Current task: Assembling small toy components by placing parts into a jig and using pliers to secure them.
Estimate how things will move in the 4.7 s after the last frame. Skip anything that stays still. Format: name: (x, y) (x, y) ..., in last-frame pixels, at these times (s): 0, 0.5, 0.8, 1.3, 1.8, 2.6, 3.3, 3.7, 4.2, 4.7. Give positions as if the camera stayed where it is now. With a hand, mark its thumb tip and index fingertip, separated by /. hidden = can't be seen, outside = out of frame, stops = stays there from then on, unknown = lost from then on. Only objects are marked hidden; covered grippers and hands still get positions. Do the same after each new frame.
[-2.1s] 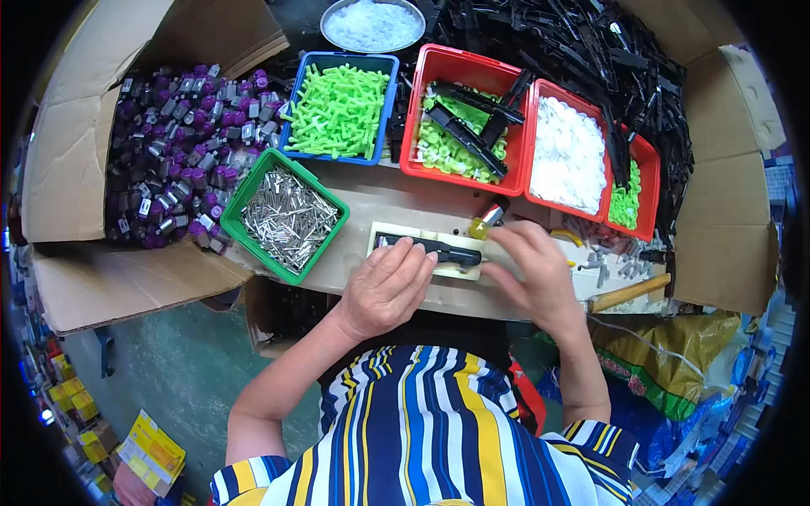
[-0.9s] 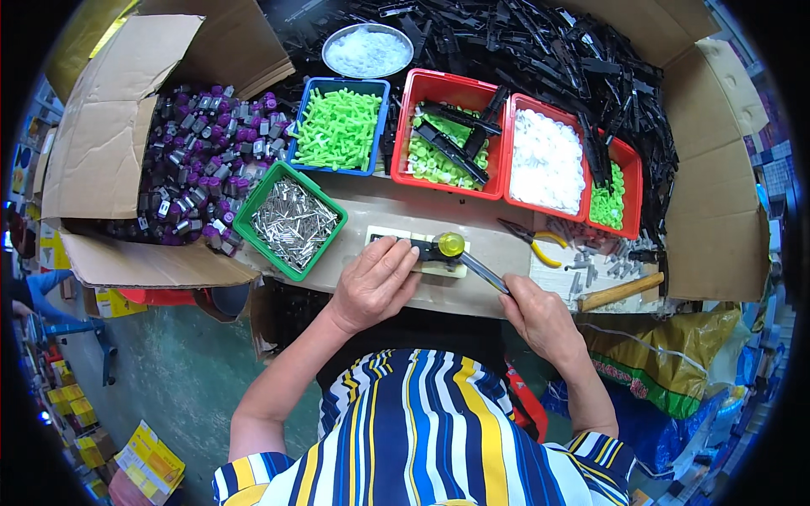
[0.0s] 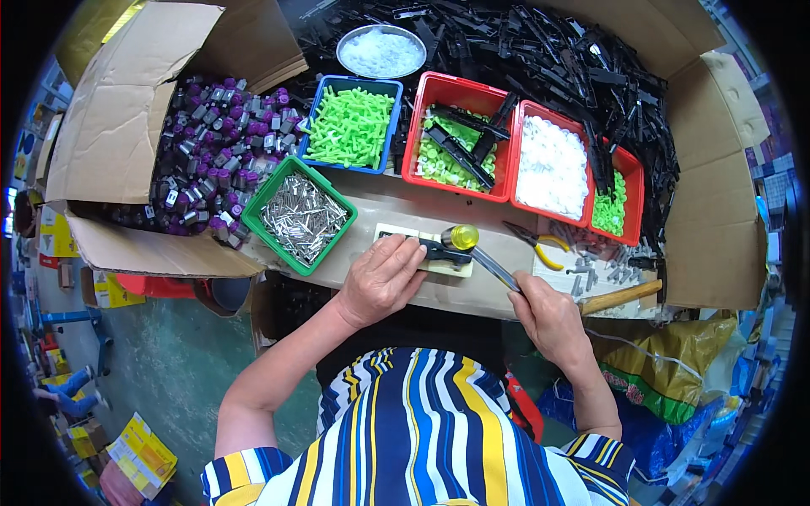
yellow-faced mallet: (500, 273) (482, 266) (498, 272) (484, 283) (512, 288) (513, 282) (450, 261) (495, 248) (510, 269) (498, 286)
left hand: (419, 272)/(423, 248) (412, 270)/(411, 253) (413, 269)/(413, 253) (414, 271)/(413, 254) (423, 272)/(421, 249) (441, 284)/(442, 256) (436, 285)/(439, 262) (407, 272)/(414, 253) (413, 270)/(424, 248) (412, 267)/(423, 246)
right hand: (513, 298)/(516, 281) (498, 290)/(502, 275) (504, 294)/(508, 273) (502, 306)/(501, 288) (521, 310)/(526, 292) (526, 306)/(531, 291) (468, 281)/(473, 264) (503, 273)/(510, 250) (519, 290)/(528, 273) (504, 303)/(513, 292)

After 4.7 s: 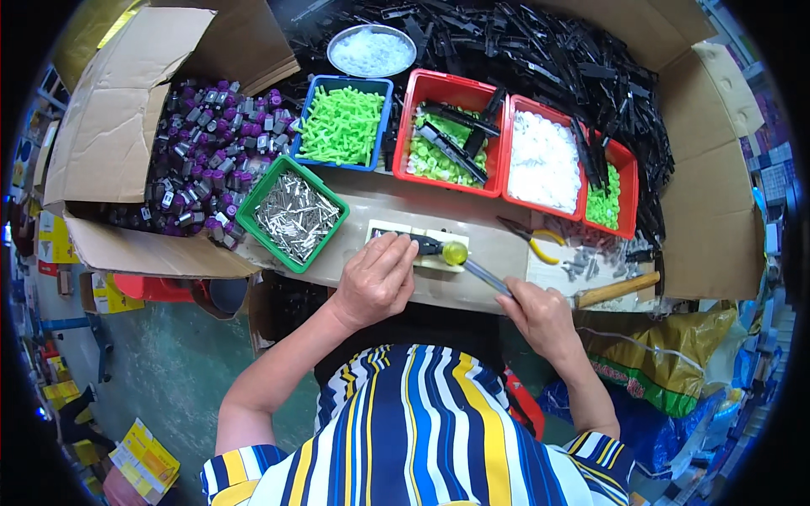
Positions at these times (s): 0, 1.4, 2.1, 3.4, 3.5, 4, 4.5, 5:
yellow-faced mallet: (491, 280) (497, 256) stops
yellow-handled pliers: (533, 238) (555, 244) (490, 259) (480, 286) (482, 291) (505, 281) (496, 301) (494, 308)
assembled black toy gun body: (423, 245) (394, 247) (412, 271) (419, 286) (423, 290) (419, 269) (434, 309) (436, 304)
left hand: (404, 263)/(415, 242) (373, 222)/(410, 232) (413, 267)/(435, 258) (426, 306)/(441, 280) (424, 307)/(446, 289) (429, 285)/(431, 270) (422, 317)/(448, 322) (433, 321)/(446, 320)
right hand: (498, 296)/(507, 285) (553, 255)/(557, 264) (494, 285)/(486, 264) (470, 322)/(479, 284) (474, 326)/(482, 287) (495, 318)/(505, 294) (489, 332)/(501, 307) (491, 332)/(516, 317)

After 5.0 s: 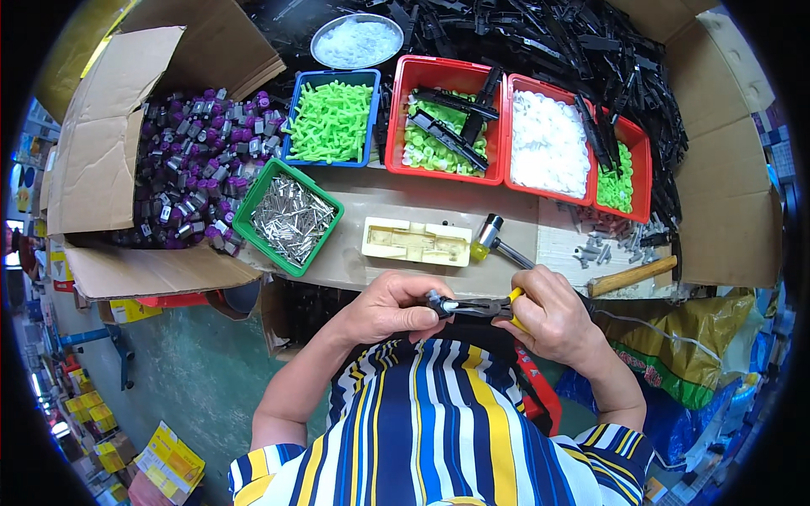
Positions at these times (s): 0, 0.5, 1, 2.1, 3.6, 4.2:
yellow-handled pliers: (499, 307) (501, 294) (491, 295) (483, 289) (482, 304) (523, 229)
assembled black toy gun body: (438, 304) (433, 292) (437, 299) (433, 284) (425, 313) hidden
left hand: (434, 323)/(450, 319) (448, 312)/(442, 284) (454, 318)/(453, 287) (448, 298)/(446, 276) (415, 322)/(434, 338) (352, 329)/(351, 312)
right hand: (499, 329)/(524, 314) (504, 316)/(509, 293) (511, 303)/(489, 263) (507, 307)/(484, 277) (504, 306)/(490, 291) (532, 256)/(536, 242)

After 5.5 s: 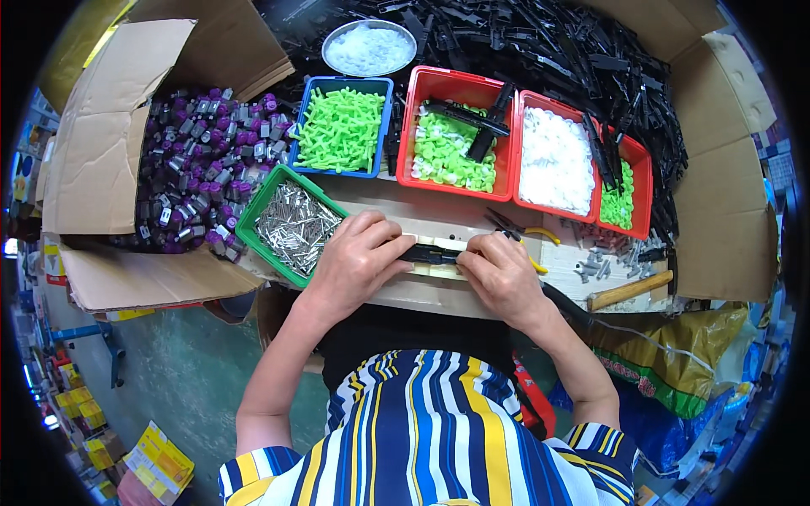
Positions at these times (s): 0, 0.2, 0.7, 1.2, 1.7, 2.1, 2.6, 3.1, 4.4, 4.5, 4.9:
black toy gun half shell: (430, 254) (430, 254) (422, 251) (414, 252) stops
purple and gray module: hidden hidden hidden hidden hidden hidden (270, 193) (335, 214) (403, 271) (403, 276) (392, 249)
purple and gray module: hidden hidden hidden hidden hidden hidden (289, 194) (355, 247) hidden hidden hidden
left hand: (406, 268)/(414, 238) (399, 264)/(407, 236) (379, 255)/(381, 233) (317, 240)/(309, 236) (321, 236)/(312, 227) (315, 240)/(306, 226) (285, 225)/(275, 204) (327, 219)/(335, 199) (402, 283)/(404, 259) (404, 287)/(403, 263) (380, 280)/(376, 256)
right hand: (464, 271)/(461, 257) (464, 269)/(457, 253) (474, 269)/(457, 252) (442, 219)/(427, 206) (278, 158)/(281, 145) (225, 200)/(229, 175) (291, 202)/(280, 182) (348, 225)/(340, 198) (420, 286)/(420, 264) (420, 289)/(416, 270) (407, 263)/(408, 242)

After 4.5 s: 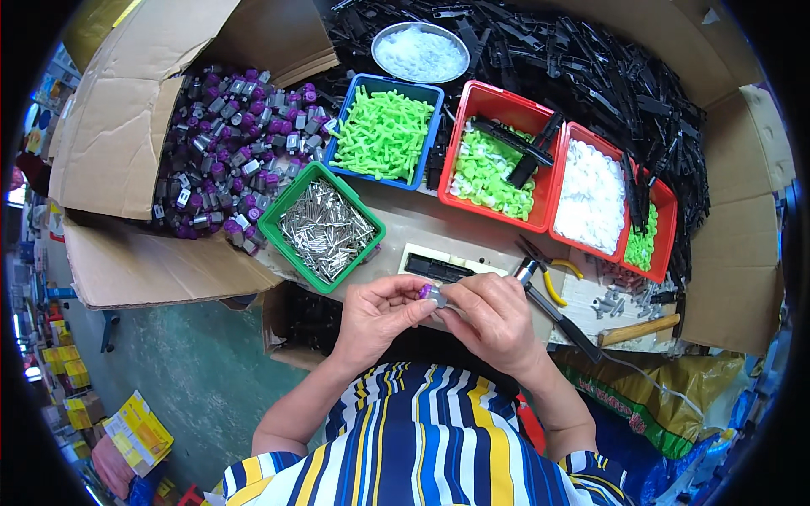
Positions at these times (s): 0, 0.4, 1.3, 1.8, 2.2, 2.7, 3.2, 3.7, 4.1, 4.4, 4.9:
purple and gray module: (432, 295) (422, 265) (424, 265) (421, 263) (421, 263) (421, 263) (421, 263) (421, 263) (421, 263) hidden hidden
small green plastic piece: hidden hidden hidden hidden (503, 210) (489, 222) (469, 274) (448, 290) (451, 304) (453, 308) (450, 296)
left hand: (430, 305)/(431, 281) (405, 295)/(406, 271) (415, 292)/(419, 265) (343, 257)/(342, 244) (359, 294)/(362, 273) (333, 225)/(331, 217) (429, 291)/(421, 288) (435, 300)/(426, 296) (439, 310)/(435, 304) (445, 307)/(442, 300) (444, 305)/(445, 287)
right hand: (446, 309)/(447, 291) (434, 281)/(439, 260) (492, 209)/(492, 202) (485, 181)/(488, 174) (506, 203)/(512, 198) (498, 226)/(500, 219) (475, 265)/(464, 262) (452, 292)/(449, 282) (459, 299)/(451, 290) (459, 305)/(454, 293) (458, 300)/(458, 290)

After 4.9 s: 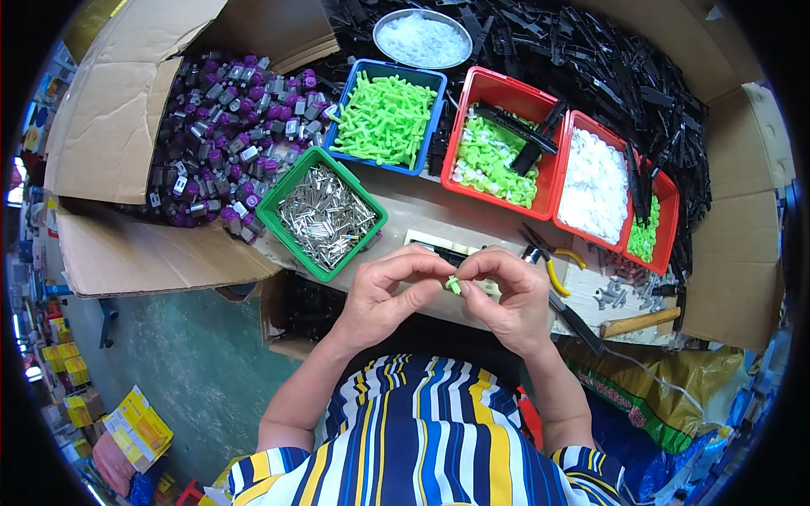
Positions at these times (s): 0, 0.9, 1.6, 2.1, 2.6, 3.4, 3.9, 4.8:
small green plastic piece: (453, 285) (448, 276) (447, 261) stops
left hand: (447, 294)/(448, 275) (448, 296)/(446, 255) (435, 294)/(440, 272) (436, 295)/(444, 271) (434, 293)/(442, 269) (425, 288)/(436, 269) (425, 288)/(440, 267) (417, 288)/(431, 266)
right hand: (461, 288)/(461, 278) (460, 279)/(459, 269) (458, 267)/(458, 256) stops

